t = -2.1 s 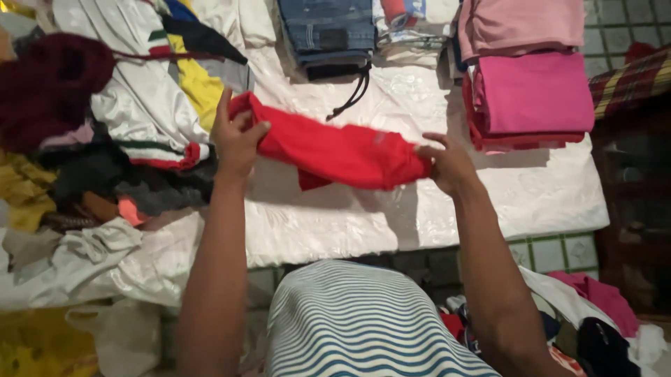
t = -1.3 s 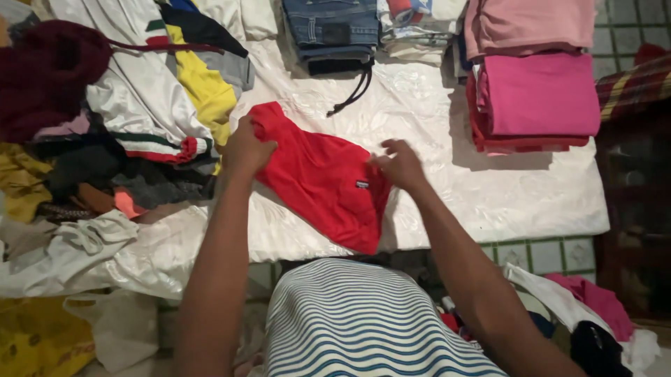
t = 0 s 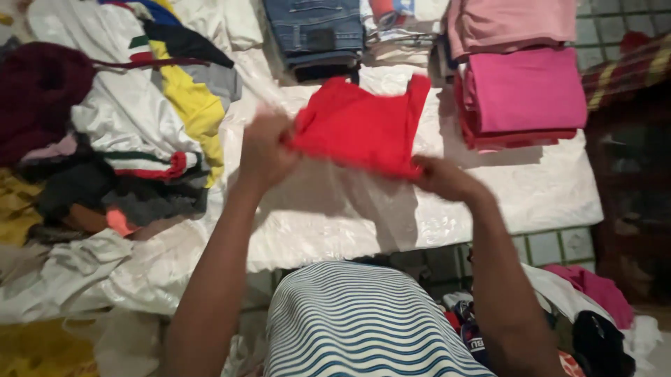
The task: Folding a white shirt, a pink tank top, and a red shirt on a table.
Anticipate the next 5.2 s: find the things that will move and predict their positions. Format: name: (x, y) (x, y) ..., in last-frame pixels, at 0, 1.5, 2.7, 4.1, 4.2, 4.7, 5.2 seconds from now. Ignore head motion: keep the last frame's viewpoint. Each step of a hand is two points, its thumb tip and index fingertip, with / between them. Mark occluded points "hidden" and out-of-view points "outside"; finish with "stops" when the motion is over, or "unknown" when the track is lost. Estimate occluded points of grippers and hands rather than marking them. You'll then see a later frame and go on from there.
red shirt: (359, 130) (332, 171) (342, 153) (341, 111) (340, 125) (340, 152) (335, 153)
left hand: (301, 139)/(289, 136) (257, 122)/(237, 109) (299, 164)/(282, 171) (201, 134)/(212, 121) (219, 165)/(227, 159) (242, 201)/(213, 183) (235, 227)/(210, 205)
right hand: (414, 179)/(414, 167) (349, 212)/(359, 217) (415, 174)/(416, 175) (463, 127)/(447, 117) (443, 157)/(431, 146) (433, 190)/(443, 173) (434, 205)/(450, 183)

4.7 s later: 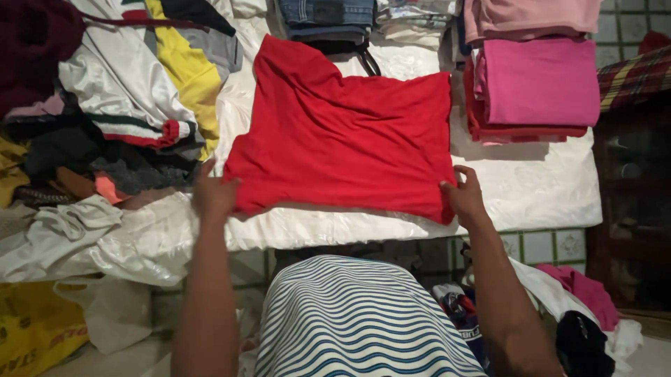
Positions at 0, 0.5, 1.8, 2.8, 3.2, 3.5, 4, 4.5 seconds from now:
red shirt: (346, 138) (341, 139) (343, 136) (347, 118) (344, 129) (345, 129) (350, 125) (348, 133)
left hand: (243, 182)/(213, 162) (234, 209)/(209, 185) (222, 204)/(224, 182) (235, 154)/(228, 155) (237, 166)/(222, 161) (249, 145)/(247, 126) (277, 119)/(270, 125) (275, 141)/(271, 138)
right hand: (440, 184)/(451, 167) (439, 200)/(458, 178) (447, 205)/(447, 199) (442, 179)/(449, 183) (439, 207)/(452, 202) (426, 175)/(435, 163) (436, 173)/(443, 172) (438, 176)/(439, 169)

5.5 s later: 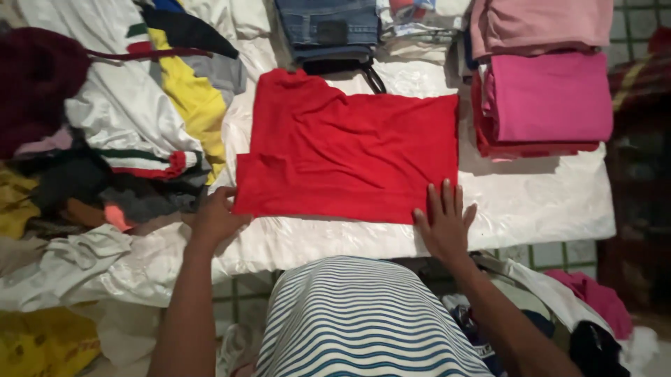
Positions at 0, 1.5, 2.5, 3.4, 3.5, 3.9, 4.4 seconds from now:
red shirt: (348, 155) (330, 157) (334, 167) (340, 171) stops
left hand: (249, 216)/(233, 191) (246, 94)/(243, 63) (256, 156)/(252, 146) (272, 134)/(257, 107) (265, 130)/(254, 108) (253, 115)/(254, 111) (253, 115)/(256, 111)
right hand: (414, 215)/(432, 187) (429, 121)/(428, 114) (432, 145)/(430, 140) (389, 147)/(404, 122) (386, 147)/(402, 125) (247, 217)/(242, 199) (241, 219)/(239, 208)

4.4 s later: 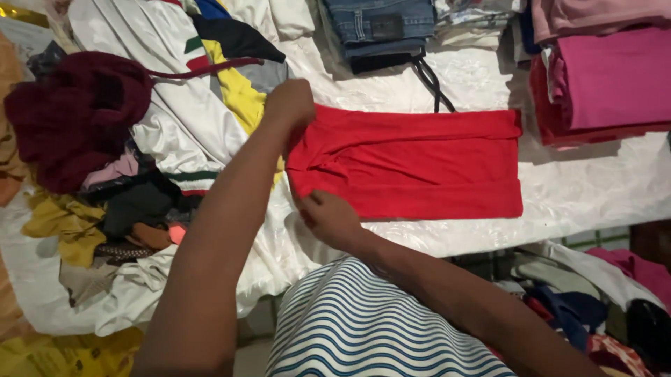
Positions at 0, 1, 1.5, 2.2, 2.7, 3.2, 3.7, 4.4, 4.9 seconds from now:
red shirt: (402, 163) (453, 173) (473, 175) (480, 175) (479, 172) (471, 171) (467, 174) (464, 184) (464, 183)
left hand: (301, 106)/(302, 100) (463, 95)/(459, 91) (546, 110)/(523, 103) (523, 115)/(511, 107) (527, 96)/(515, 83) (453, 237)/(440, 200) (414, 230)/(421, 218) (398, 228)/(405, 223) (389, 224)/(395, 220)
right hand: (303, 220)/(301, 209) (464, 215)/(467, 209) (502, 222)/(502, 216) (507, 150)/(527, 130) (518, 163)/(530, 165) (507, 218)/(507, 223) (515, 224)/(517, 226) (504, 247)/(507, 237) (499, 247)/(507, 238)

